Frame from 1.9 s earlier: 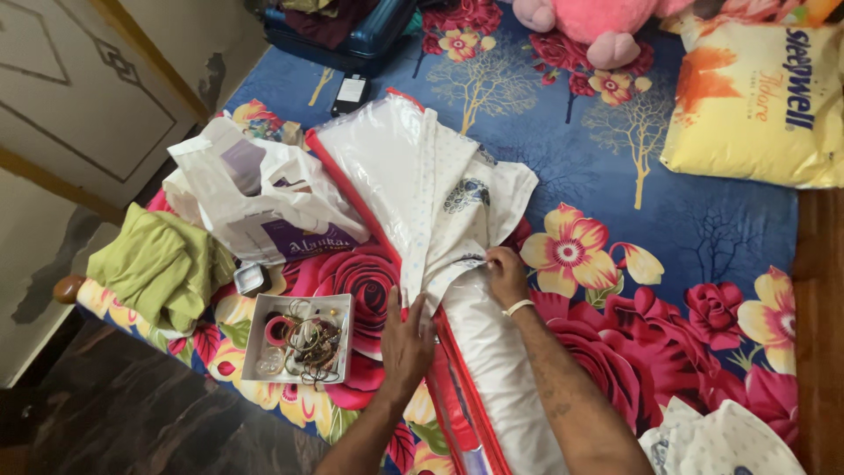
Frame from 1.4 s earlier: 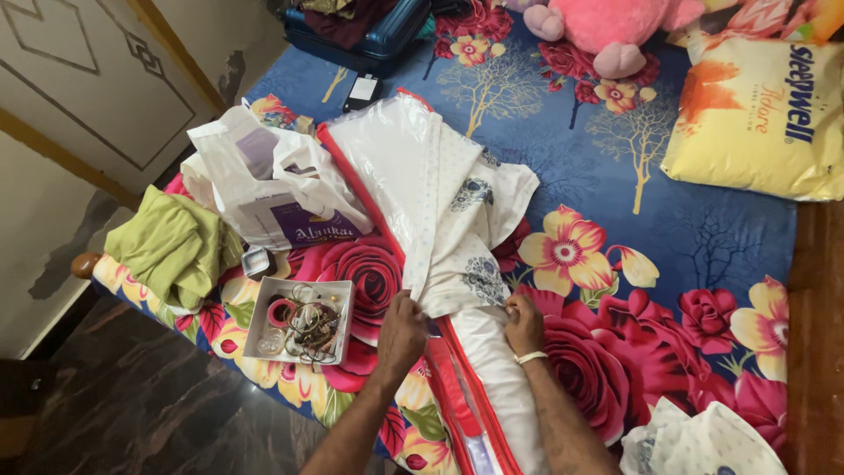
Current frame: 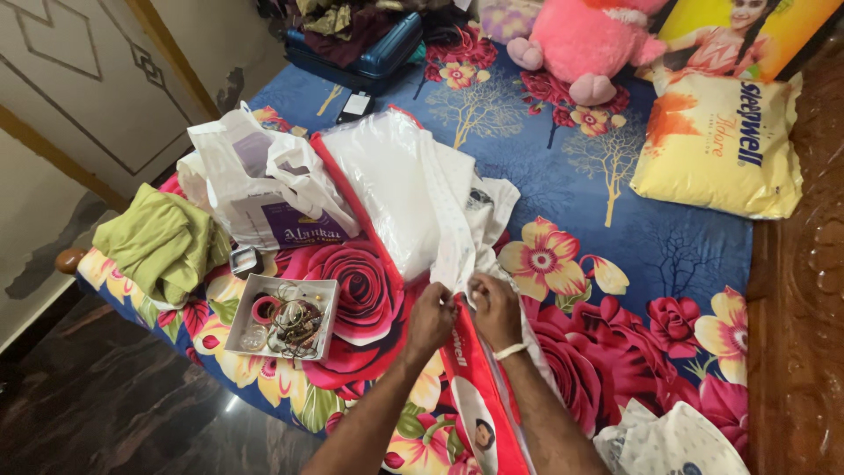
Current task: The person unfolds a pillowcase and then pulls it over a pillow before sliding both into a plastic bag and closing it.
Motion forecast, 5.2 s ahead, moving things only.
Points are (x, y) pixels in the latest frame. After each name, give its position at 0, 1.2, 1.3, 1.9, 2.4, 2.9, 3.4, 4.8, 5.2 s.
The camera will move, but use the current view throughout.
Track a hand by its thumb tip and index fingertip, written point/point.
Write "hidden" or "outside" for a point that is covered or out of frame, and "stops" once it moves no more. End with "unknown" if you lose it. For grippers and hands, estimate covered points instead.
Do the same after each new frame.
white pillowcase with blue motifs: (464, 222) (462, 232) (461, 233) (509, 231) (494, 226) (487, 212) (487, 215) (487, 239) (490, 247)
white pillow in red and clear plastic packaging: (491, 376) (478, 379) (480, 379) (518, 370) (479, 355) stops
left hand: (452, 297)/(447, 299) (443, 311)/(421, 299) (449, 317)/(420, 299) (484, 298)/(493, 273) (419, 284)/(417, 280) (442, 291)/(435, 267) (440, 281)/(439, 278) (426, 304)/(413, 295) (420, 303)/(405, 292)
right hand: (475, 290)/(474, 279) (469, 317)/(459, 308) (472, 316)/(461, 303) (546, 309)/(550, 294) (500, 349)/(489, 330) (539, 278)/(542, 255) (542, 280)/(539, 273) (501, 324)/(492, 319) (549, 341)/(550, 317)

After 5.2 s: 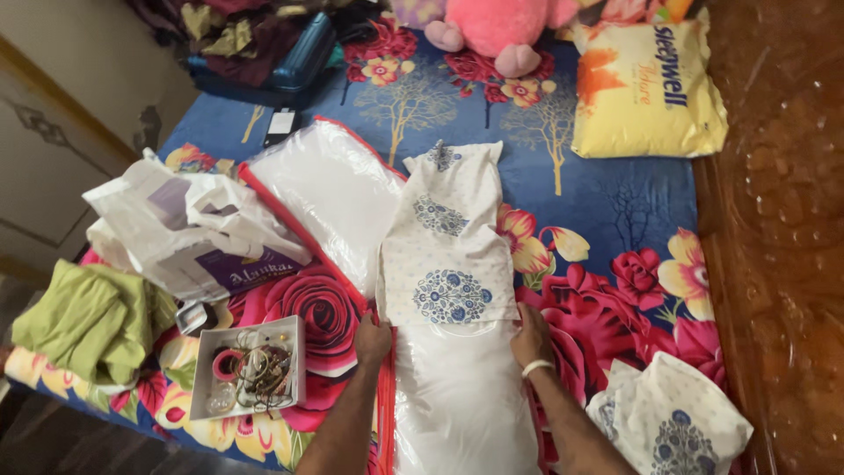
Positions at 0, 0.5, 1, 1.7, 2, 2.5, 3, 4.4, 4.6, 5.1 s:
white pillowcase with blue motifs: (446, 240) (467, 225) (471, 209) (480, 208) (500, 194) (489, 205) (503, 227) stops
white pillow in red and clear plastic packaging: (456, 369) (456, 369) (456, 369) (490, 363) (510, 364) (500, 353) (466, 359) (475, 365) (472, 360) (487, 367)
left hand: (385, 314)/(368, 306) (381, 304)/(380, 297) (398, 305)/(389, 309) (468, 292)/(465, 292) (519, 289)/(514, 283) (485, 295)/(476, 285) (420, 348)/(410, 348) (424, 323)/(416, 323) (422, 329)/(416, 331) (439, 331)/(418, 349)
right hand: (521, 325)/(517, 300) (518, 310)/(514, 306) (496, 331)/(497, 310) (473, 261)/(483, 278) (484, 267)/(511, 262) (535, 290)/(531, 291) (514, 345)/(528, 323) (553, 319)/(555, 313) (551, 318)/(550, 307) (546, 314)/(543, 312)

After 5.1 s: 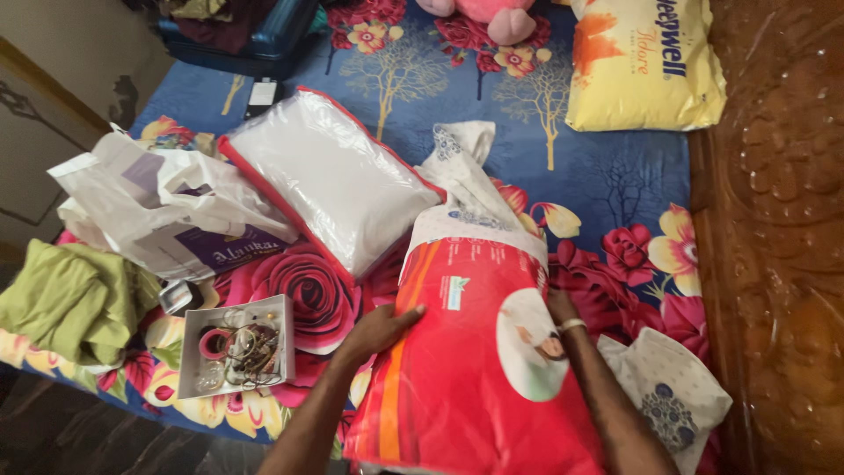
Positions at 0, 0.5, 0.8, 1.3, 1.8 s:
white pillowcase with blue motifs: (472, 198) (472, 198) (451, 217) (467, 206) (465, 217)
white pillow in red and clear plastic packaging: (472, 343) (458, 357) stops
left hand: (421, 311)/(402, 329) (388, 327)/(369, 345) (408, 274)/(403, 270) (409, 271)/(407, 273) (412, 280)/(410, 279)
right hand: (532, 286)/(530, 285) (518, 305)/(518, 299) (525, 295)/(528, 290) (526, 281)/(531, 279) (480, 274)/(482, 268)

